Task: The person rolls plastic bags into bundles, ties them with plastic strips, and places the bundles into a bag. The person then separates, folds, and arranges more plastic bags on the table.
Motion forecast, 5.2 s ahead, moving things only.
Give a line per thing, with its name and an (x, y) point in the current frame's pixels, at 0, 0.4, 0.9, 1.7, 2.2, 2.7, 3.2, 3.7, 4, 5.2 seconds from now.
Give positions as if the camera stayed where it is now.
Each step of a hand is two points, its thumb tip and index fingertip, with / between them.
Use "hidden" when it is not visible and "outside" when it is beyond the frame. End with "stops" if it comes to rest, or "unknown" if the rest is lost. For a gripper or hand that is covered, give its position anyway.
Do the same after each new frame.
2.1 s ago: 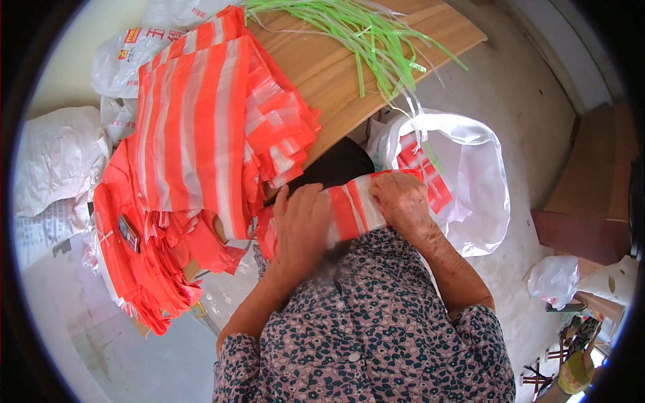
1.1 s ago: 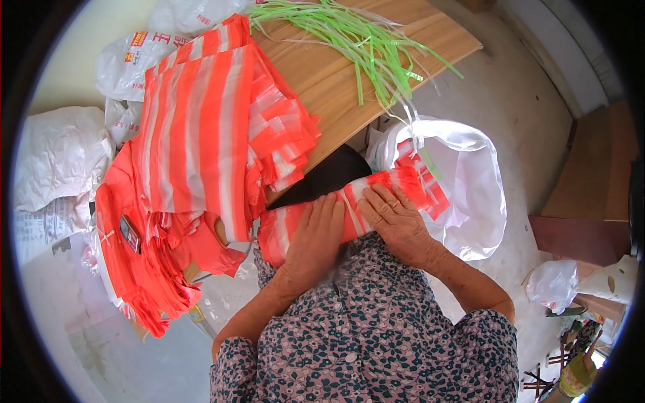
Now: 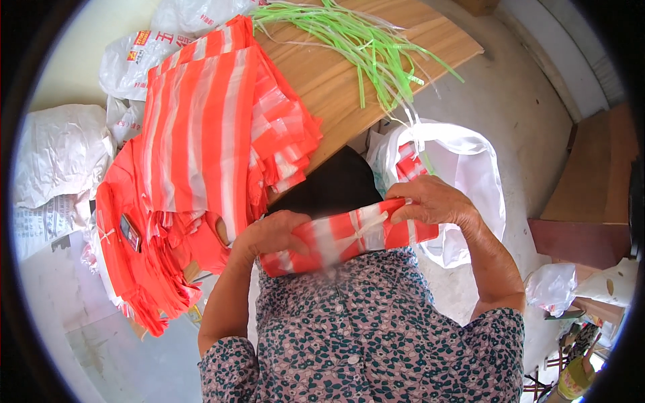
tied bundle of red-and-white striped plastic bags: (348, 237) (357, 228) (363, 218) (365, 193) (365, 194) (340, 179) (336, 178) (332, 176) (318, 182) (466, 199)
left hand: (308, 253)/(307, 229) (305, 253)/(310, 220) (304, 247)/(309, 219) (356, 191)/(362, 182) (361, 204)/(359, 202) (342, 172)/(343, 157) (335, 166)/(342, 154) (334, 200)/(338, 187) (316, 202)/(322, 189) (330, 109)/(315, 83)
right hand: (394, 218)/(396, 207) (398, 194)/(397, 193) (458, 192)/(430, 170) (393, 180)/(392, 159) (391, 179)/(389, 160) (352, 162)/(347, 145) (347, 173)/(345, 153) (342, 166)/(339, 153) (332, 202)/(325, 194) (477, 220)/(477, 214)

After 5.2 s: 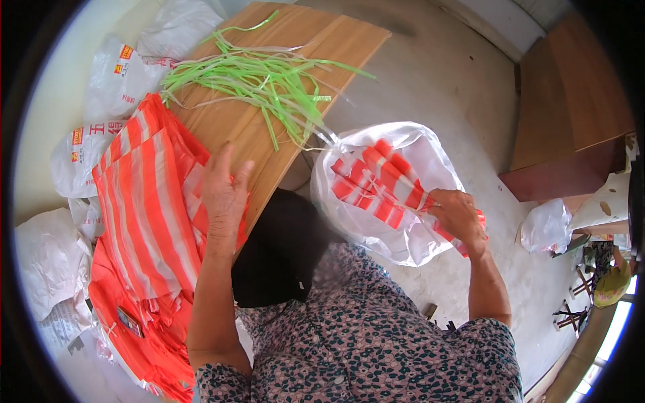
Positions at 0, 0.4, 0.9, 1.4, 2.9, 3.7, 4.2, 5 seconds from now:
tied bundle of red-and-white striped plastic bags: (415, 194) (393, 191) (379, 201) (381, 205) (384, 202) (378, 195) (363, 187) hidden
flat stack of red-and-white striped plastic bags: (146, 217) (146, 217) (146, 217) (146, 217) (146, 217) (146, 217) (146, 217) (159, 231)
left hand: (249, 163)/(228, 143) (286, 179)/(261, 147) (283, 187)/(258, 152) (278, 188)/(259, 151) (279, 186)/(260, 149) (284, 181)/(262, 147) (299, 171)/(268, 141) (210, 295)/(201, 290)
right hand: (434, 210)/(432, 204) (391, 194)/(391, 190) (385, 190)/(382, 188) (380, 188)/(381, 178) (380, 197)/(389, 183) (384, 206)/(393, 189) (366, 191)/(365, 180) (251, 268)/(242, 266)

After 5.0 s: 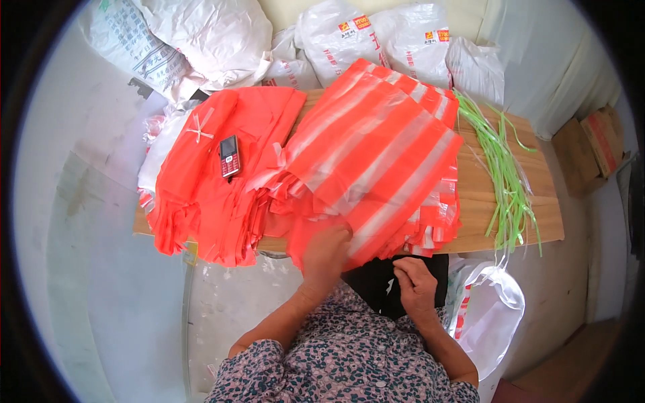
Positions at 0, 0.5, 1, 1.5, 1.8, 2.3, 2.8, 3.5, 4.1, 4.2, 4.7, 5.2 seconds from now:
flat stack of red-and-white striped plastic bags: (371, 166) (376, 153) (378, 140) (377, 142) (377, 141) (372, 140) (375, 138) (373, 132) (384, 151) (385, 161) (394, 176) (397, 184)
left hand: (348, 246)/(348, 236) (319, 218)/(317, 213) (326, 222)/(319, 208) (331, 224)/(325, 208) (336, 227)/(329, 209) (337, 222)/(331, 206) (337, 222)/(333, 206) (338, 222)/(332, 206) (352, 225)/(353, 214) (358, 229)/(363, 219) (324, 219)/(312, 203) (340, 217)/(332, 201)
right hand: (400, 271)/(400, 264) (366, 226)/(367, 207) (373, 180)/(380, 154) (387, 146)/(393, 127) (396, 140)/(398, 122) (370, 173)/(364, 160) (353, 190)/(345, 178) (376, 141)/(371, 143) (409, 210)/(410, 199) (408, 232)/(409, 218) (408, 260)/(411, 250) (423, 260)/(422, 246)

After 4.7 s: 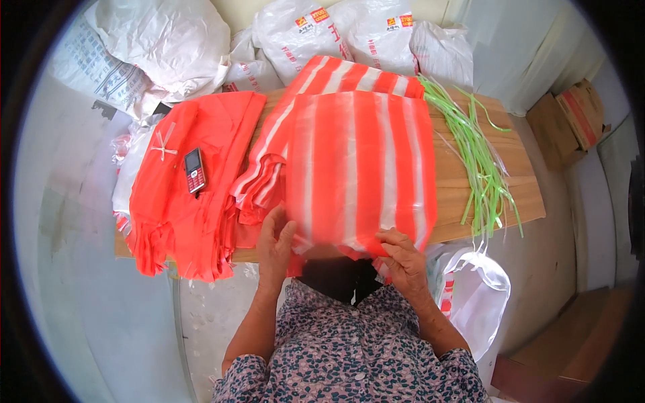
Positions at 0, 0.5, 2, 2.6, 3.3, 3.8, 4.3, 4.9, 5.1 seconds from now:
flat stack of red-and-white striped plastic bags: (360, 171) (364, 179) (368, 186) (365, 186) (371, 200) (379, 197) (386, 193) (395, 153) (397, 145)
left hand: (292, 224)/(279, 207) (307, 220)/(299, 203) (300, 218)/(299, 204) (302, 219)/(302, 211) (299, 212)/(300, 202) (296, 207)/(297, 191) (297, 175)/(299, 159) (314, 103)/(319, 87) (312, 103)/(315, 86)
right hand: (381, 256)/(383, 246) (397, 254)/(394, 240) (418, 252)/(423, 238) (421, 218)/(439, 199) (448, 213)/(441, 206) (452, 229)/(456, 202) (473, 192)/(469, 180) (479, 147)/(475, 134) (477, 154)/(479, 132)

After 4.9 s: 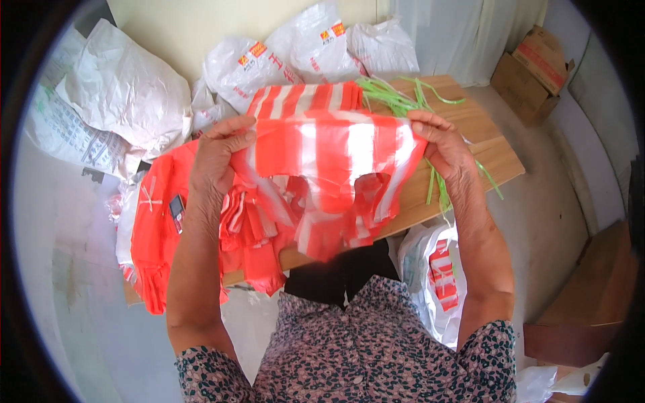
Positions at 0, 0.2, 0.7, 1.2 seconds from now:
flat stack of red-and-white striped plastic bags: (331, 156) (329, 148) (329, 122) (364, 99)
left hand: (250, 135)/(252, 120) (249, 135)/(248, 120) (249, 129)/(239, 103) (270, 121)/(262, 121)
right hand: (414, 125)/(408, 114) (412, 131)/(409, 110) (419, 107)/(413, 87) (457, 50)/(450, 42)

